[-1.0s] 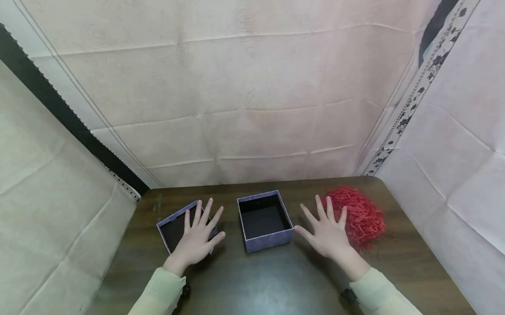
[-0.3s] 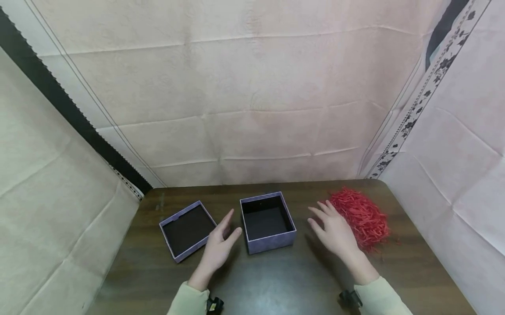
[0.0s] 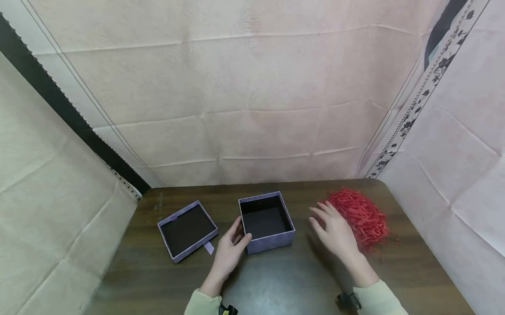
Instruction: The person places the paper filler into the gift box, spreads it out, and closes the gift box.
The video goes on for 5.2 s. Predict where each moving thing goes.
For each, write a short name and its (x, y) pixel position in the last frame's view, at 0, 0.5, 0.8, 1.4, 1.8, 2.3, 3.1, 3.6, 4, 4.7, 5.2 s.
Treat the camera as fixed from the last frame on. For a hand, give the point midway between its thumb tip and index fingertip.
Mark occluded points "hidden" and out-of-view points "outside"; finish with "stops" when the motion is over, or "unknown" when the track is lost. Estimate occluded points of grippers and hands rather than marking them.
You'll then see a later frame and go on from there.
clump of red shredded paper: (359, 214) (359, 214) (359, 214) (359, 214) (345, 217) (345, 214) (354, 216) (353, 212) (354, 204) (357, 191) (358, 178)
right hand: (308, 215) (307, 216) (311, 215) (337, 205) (344, 204) (346, 209) (355, 203) (353, 198) (351, 192) (353, 181) (356, 170)

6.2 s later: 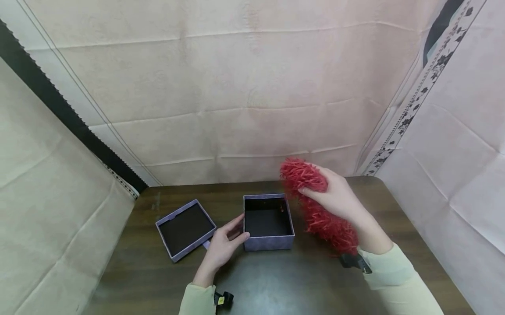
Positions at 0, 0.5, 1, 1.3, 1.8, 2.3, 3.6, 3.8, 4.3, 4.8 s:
clump of red shredded paper: (303, 180) (279, 186) (273, 204) (266, 206) (262, 212) (258, 212) (258, 220) stops
right hand: (301, 176) (276, 179) (266, 195) (261, 200) (255, 206) (253, 211) (259, 224) stops

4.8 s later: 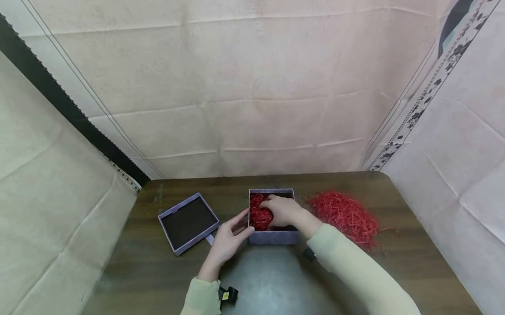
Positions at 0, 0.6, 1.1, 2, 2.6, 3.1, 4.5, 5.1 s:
right hand: (261, 218) (268, 211) (278, 201) (317, 198) (333, 211) (335, 217) (342, 214) (347, 206)

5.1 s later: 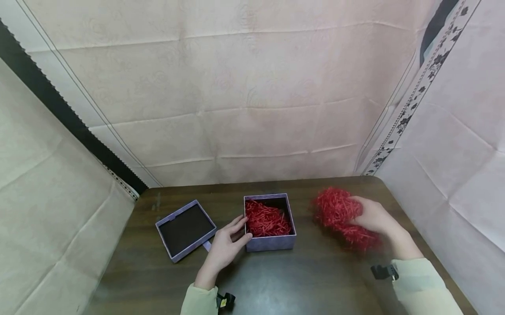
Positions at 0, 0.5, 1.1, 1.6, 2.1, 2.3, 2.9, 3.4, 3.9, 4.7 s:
clump of red shredded paper: (342, 216) (343, 211) (335, 209) (328, 207) (317, 205) (308, 204) (289, 203) (278, 208) (271, 211) (264, 216)
right hand: (342, 209) (344, 205) (336, 203) (332, 202) (323, 200) (316, 199) (294, 198) (284, 203) (277, 209) (266, 214)

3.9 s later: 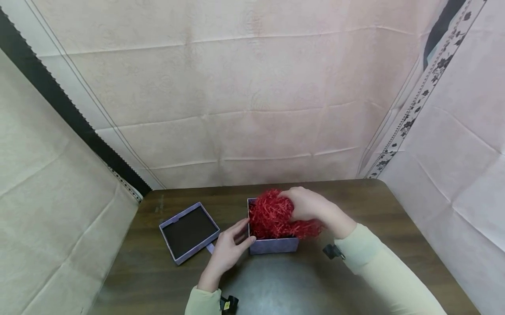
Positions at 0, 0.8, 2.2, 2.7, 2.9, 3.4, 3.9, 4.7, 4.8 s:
clump of red shredded paper: (275, 214) (268, 218) (272, 217) (272, 217) (271, 217) (266, 219) (268, 219) (263, 221) (262, 221)
right hand: (281, 211) (269, 216) (279, 212) (290, 220) (286, 220) (275, 222) (278, 221) (265, 225) (265, 225)

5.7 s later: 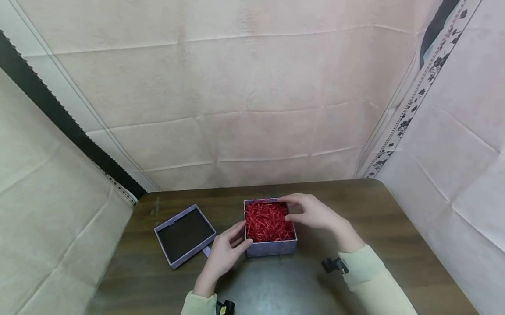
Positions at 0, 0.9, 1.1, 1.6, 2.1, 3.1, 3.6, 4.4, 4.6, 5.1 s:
right hand: (280, 209) (292, 223) (295, 224) (301, 214) (292, 197) (271, 233) (270, 233) (280, 220) (277, 218) (276, 216)

